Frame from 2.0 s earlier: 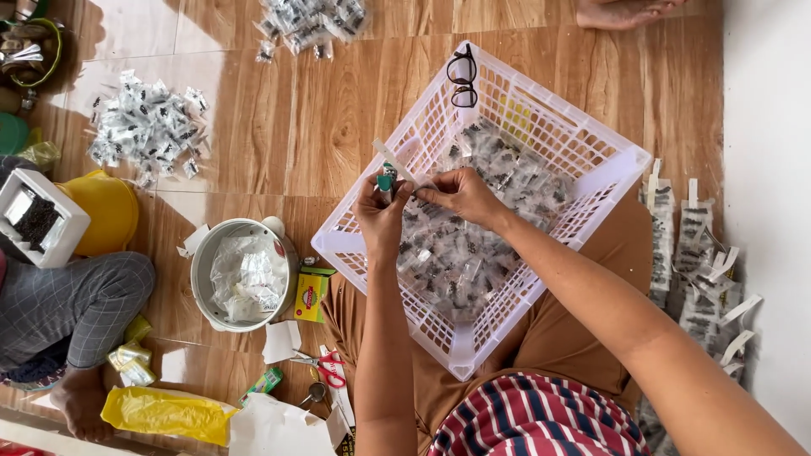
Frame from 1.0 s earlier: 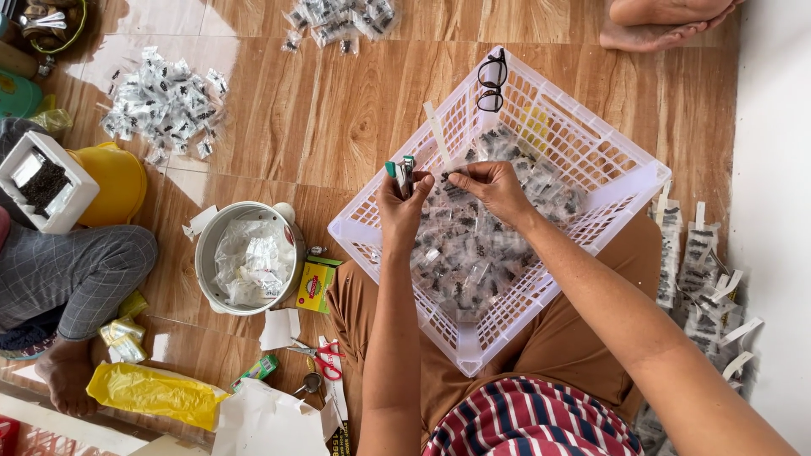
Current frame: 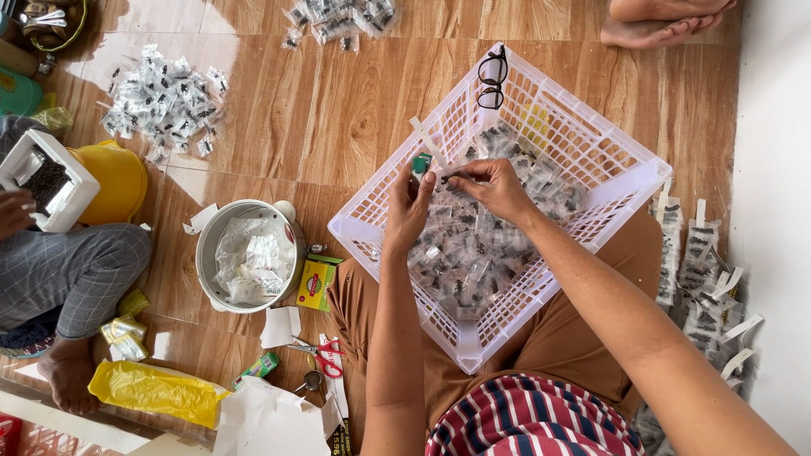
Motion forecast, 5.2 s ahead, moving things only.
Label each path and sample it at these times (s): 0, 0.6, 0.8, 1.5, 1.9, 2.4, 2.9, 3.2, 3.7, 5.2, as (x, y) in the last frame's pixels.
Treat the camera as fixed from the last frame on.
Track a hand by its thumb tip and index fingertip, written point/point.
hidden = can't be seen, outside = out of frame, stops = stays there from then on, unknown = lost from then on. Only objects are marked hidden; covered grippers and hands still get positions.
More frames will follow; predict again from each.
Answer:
green and metal stapler: (418, 170) (427, 189) (432, 190) (420, 173) (394, 182) (399, 182) (402, 184) (399, 183) (420, 176) (422, 182)
paper strip of stapled sachets: (444, 170) (446, 176) (449, 181) (440, 179) (437, 183) (408, 167) (409, 167) (419, 176) (454, 176) (449, 178)
small clear sachet of dark spice: hidden hidden hidden hidden hidden hidden (493, 169) (453, 144) (463, 165) (456, 189)
left hand: (433, 177)/(426, 163) (447, 197)/(432, 170) (450, 200)/(436, 177) (432, 181)/(426, 170) (426, 174)/(421, 171) (414, 172)/(411, 182) (414, 177)/(411, 186) (423, 182)/(420, 187) (449, 171)/(440, 165) (456, 172)/(445, 165)
right hand: (442, 183)/(444, 175) (445, 188)/(445, 183) (448, 188)/(449, 185) (447, 192)/(449, 170) (438, 193)/(440, 181) (510, 168)/(512, 161) (494, 165)/(495, 161) (459, 150)/(469, 136) (461, 169)/(465, 152) (454, 187)/(452, 181)

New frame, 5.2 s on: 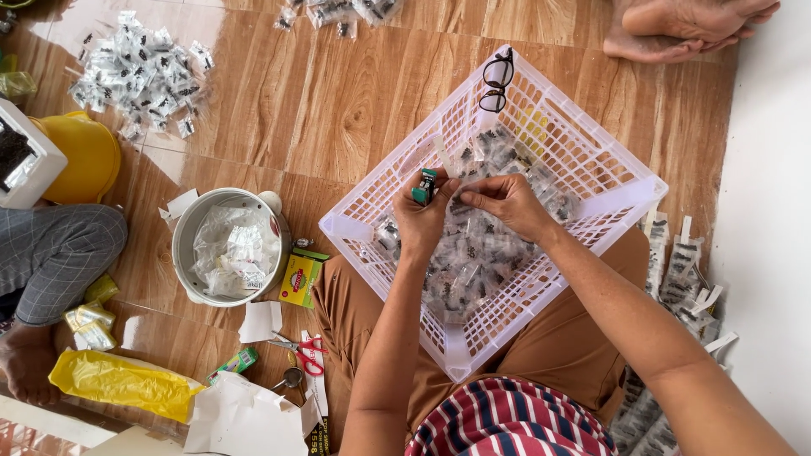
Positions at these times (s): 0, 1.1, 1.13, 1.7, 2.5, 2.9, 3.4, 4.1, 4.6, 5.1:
green and metal stapler: (424, 187) (412, 188) (413, 188) (414, 187) (440, 194) (448, 204) (439, 202) (405, 184) (424, 196) (432, 203)
paper strip of stapled sachets: (452, 185) (461, 188) (461, 188) (463, 187) (467, 188) (466, 199) (475, 187) (433, 166) (446, 152) (446, 152)
left hand: (461, 180)/(450, 172) (452, 182)/(435, 172) (452, 182)/(435, 172) (452, 183)/(436, 175) (459, 207)/(445, 169) (467, 220)/(457, 199) (464, 207)/(447, 190) (449, 172)/(435, 177) (477, 198)/(458, 175) (477, 208)/(455, 176)
right hand: (457, 195)/(455, 188) (457, 200)/(460, 189) (458, 200)/(461, 189) (457, 202)/(462, 190) (461, 202)/(466, 186) (464, 214)/(466, 199) (469, 217)/(465, 170) (457, 203)/(452, 188) (482, 180)/(467, 165) (476, 181)/(474, 167)

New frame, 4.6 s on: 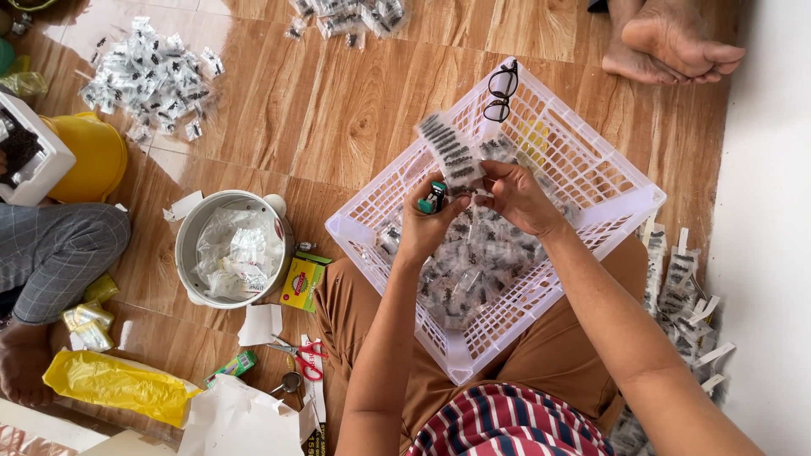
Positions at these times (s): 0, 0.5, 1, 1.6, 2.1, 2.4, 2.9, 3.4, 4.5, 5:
paper strip of stapled sachets: (454, 156) (454, 156) (452, 163) (456, 166) (457, 165) (468, 167) (468, 168) (466, 174) (697, 203) (722, 305)
left hand: (483, 200)/(465, 177) (483, 210)/(462, 178) (482, 197)/(465, 183) (470, 205)/(459, 183) (468, 201)/(449, 169) (470, 213)/(453, 173) (470, 206)/(454, 171) (467, 201)/(452, 170) (454, 199)/(445, 182) (459, 204)/(455, 188)
right hand: (488, 183)/(474, 169) (482, 185)/(480, 171) (474, 196)/(468, 178) (473, 201)/(468, 184) (468, 206)/(467, 191) (473, 195)/(470, 184) (476, 193)/(471, 187) (472, 191)/(470, 191) (731, 207)/(760, 191) (744, 292)/(749, 279)

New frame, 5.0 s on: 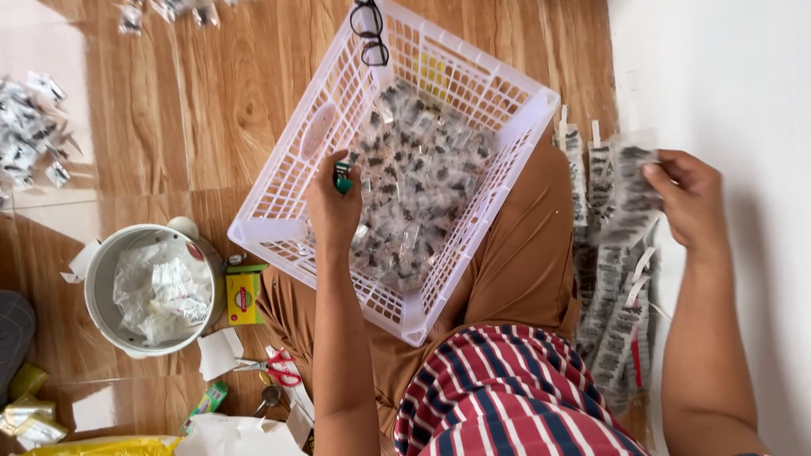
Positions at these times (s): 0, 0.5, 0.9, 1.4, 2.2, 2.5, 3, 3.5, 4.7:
green and metal stapler: (342, 176) (347, 177) (438, 176) (353, 262) (407, 294) (404, 310) (469, 348) (381, 261) (400, 205)
paper strip of stapled sachets: (631, 187) (629, 125) (532, 178) (468, 244) (486, 298) (483, 313) (576, 395) (468, 264) (460, 183)
paper strip of stapled sachets: hidden hidden hidden hidden hidden (619, 182) (602, 141) (499, 222) (466, 162)
left hand: (355, 169)/(346, 154) (365, 167)/(360, 158) (494, 148)/(483, 140) (396, 233)/(390, 235) (463, 281)/(451, 276) (463, 298)/(456, 292) (582, 341)/(575, 337) (479, 249)/(454, 220) (449, 237)/(406, 147)
right hand: (645, 169)/(648, 154) (640, 108)/(639, 96) (611, 118)/(580, 97) (567, 136)/(569, 136) (577, 169)/(575, 157) (615, 161)/(613, 159) (651, 94)/(669, 77) (445, 213)/(433, 217) (449, 177)/(446, 166)

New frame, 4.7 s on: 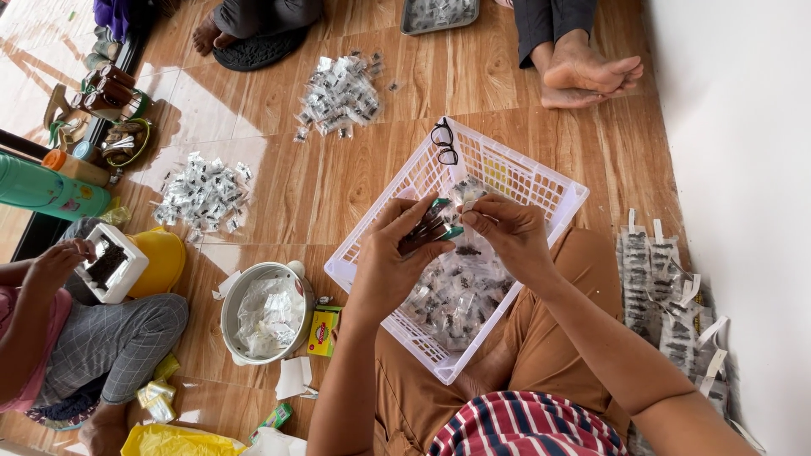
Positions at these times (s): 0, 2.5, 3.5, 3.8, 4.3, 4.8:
green and metal stapler: (430, 225) (274, 448) (330, 375) stops
red-handled scissors: (334, 397) (334, 397) (334, 397) (334, 397) (335, 398) (279, 429)
long white cardboard strip: (347, 437) (347, 437) (347, 437) (347, 437) (336, 421) (265, 404)
left hand: (452, 242)/(432, 189) (274, 430)/(260, 453) (352, 391)/(320, 412) (357, 397)/(327, 417) (349, 408)/(331, 415) (242, 418)/(253, 386)

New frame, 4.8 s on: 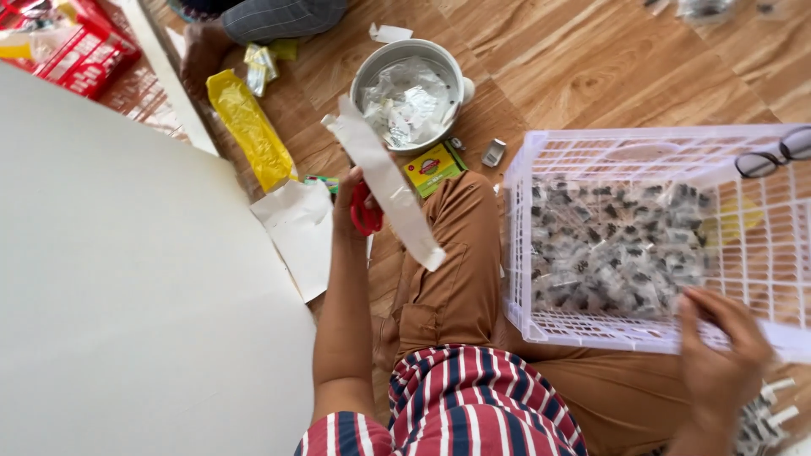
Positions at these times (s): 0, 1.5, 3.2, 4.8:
red-handled scissors: (366, 206) (618, 234) (622, 154) (378, 212)
long white cardboard strip: (384, 181) outside hidden (372, 179)
left hand: (358, 170)/(382, 153) (651, 190)/(634, 181) (616, 194)/(619, 169) (173, 119)/(127, 86)
right hand: (688, 296)/(691, 290) (775, 218)/(747, 221) (623, 222)/(615, 209) (531, 239)/(534, 204)

